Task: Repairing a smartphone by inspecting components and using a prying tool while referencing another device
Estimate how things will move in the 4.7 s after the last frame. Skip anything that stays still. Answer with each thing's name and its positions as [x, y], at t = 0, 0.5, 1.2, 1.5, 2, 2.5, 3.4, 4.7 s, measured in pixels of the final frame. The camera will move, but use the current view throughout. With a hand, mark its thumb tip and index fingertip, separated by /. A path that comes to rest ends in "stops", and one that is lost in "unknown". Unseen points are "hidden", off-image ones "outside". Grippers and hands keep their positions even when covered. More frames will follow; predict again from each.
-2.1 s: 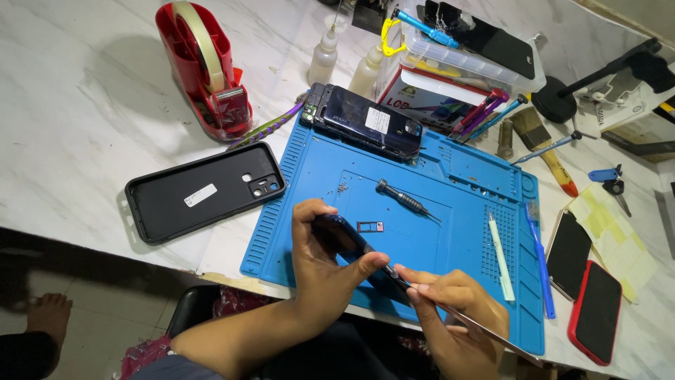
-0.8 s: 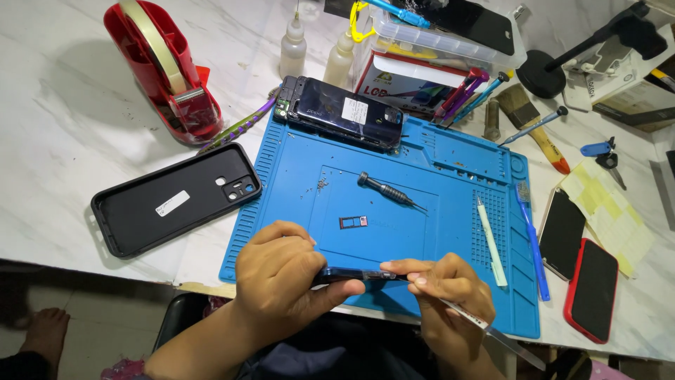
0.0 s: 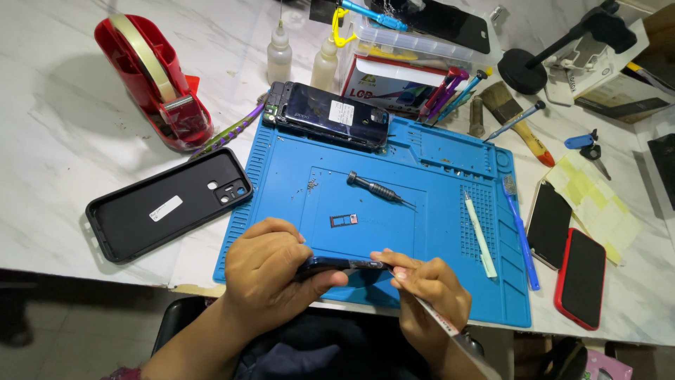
dark blue smartphone: [343, 265] [343, 264] [342, 269] [341, 260] [347, 250] [346, 272] [328, 273] [323, 279]
thin metal prying tool: [445, 325] [460, 301] [458, 304] [449, 316] [490, 284] [473, 316] [419, 328] [378, 342]
left hand: [344, 283]/[304, 269] [346, 280]/[304, 266] [348, 284]/[307, 268] [343, 277]/[303, 263] [334, 249]/[302, 235] [347, 281]/[311, 261] [321, 275]/[307, 258] [311, 294]/[307, 271]
right hand: [396, 278]/[394, 282] [399, 271]/[398, 272] [394, 274]/[390, 281] [392, 273]/[388, 286] [426, 271]/[429, 270] [413, 291]/[427, 276] [361, 295]/[359, 292] [350, 303]/[348, 308]

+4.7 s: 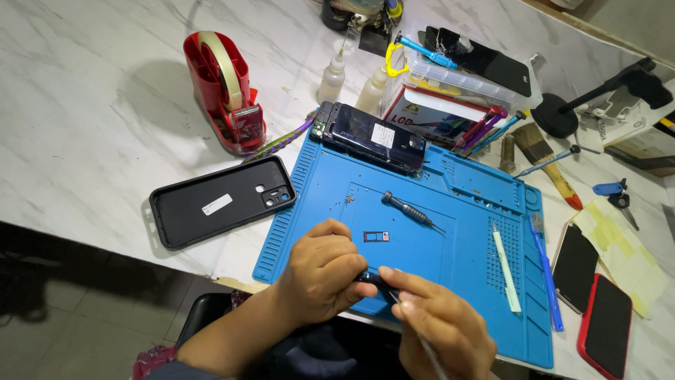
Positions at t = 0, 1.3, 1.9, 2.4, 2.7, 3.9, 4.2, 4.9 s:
thin metal prying tool: [427, 348] [464, 328] [439, 334] [447, 335] [437, 341] [464, 337] [478, 330] [478, 316]
left hand: [370, 293]/[357, 275] [373, 288]/[359, 270] [372, 280]/[360, 263] [376, 285]/[362, 266] [374, 281]/[361, 264] [376, 284]/[362, 267] [375, 283]/[362, 266] [374, 277]/[361, 263]
right hand: [401, 309]/[398, 314] [419, 307]/[427, 302] [411, 305]/[416, 306] [411, 287]/[418, 289] [408, 314]/[415, 314] [417, 303]/[426, 305] [417, 297]/[429, 294] [413, 281]/[426, 282]

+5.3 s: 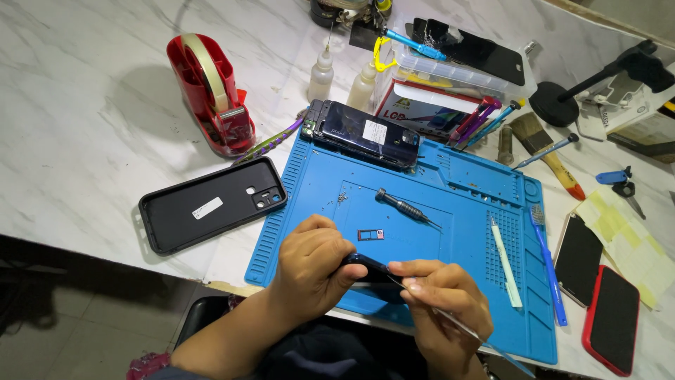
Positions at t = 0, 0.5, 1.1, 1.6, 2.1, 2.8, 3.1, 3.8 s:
dark blue smartphone: [372, 271] [374, 274] [373, 278] [364, 277] [371, 280] [393, 289] [431, 311] [424, 294]
thin metal prying tool: [462, 327] [462, 306] [451, 319] [402, 350] [458, 313] [444, 350] [481, 366] outside
left hand: [360, 271]/[349, 261] [362, 276]/[351, 263] [364, 283]/[353, 266] [360, 285]/[351, 267] [366, 296]/[355, 270] [399, 302]/[387, 271] [454, 334]/[435, 296] [456, 289]/[430, 261]
right hand: [406, 290]/[413, 294] [409, 287]/[415, 289] [403, 285]/[402, 301] [398, 290]/[387, 306] [398, 281]/[398, 293] [422, 315]/[438, 329] [454, 319]/[465, 348] [480, 338]/[498, 367]

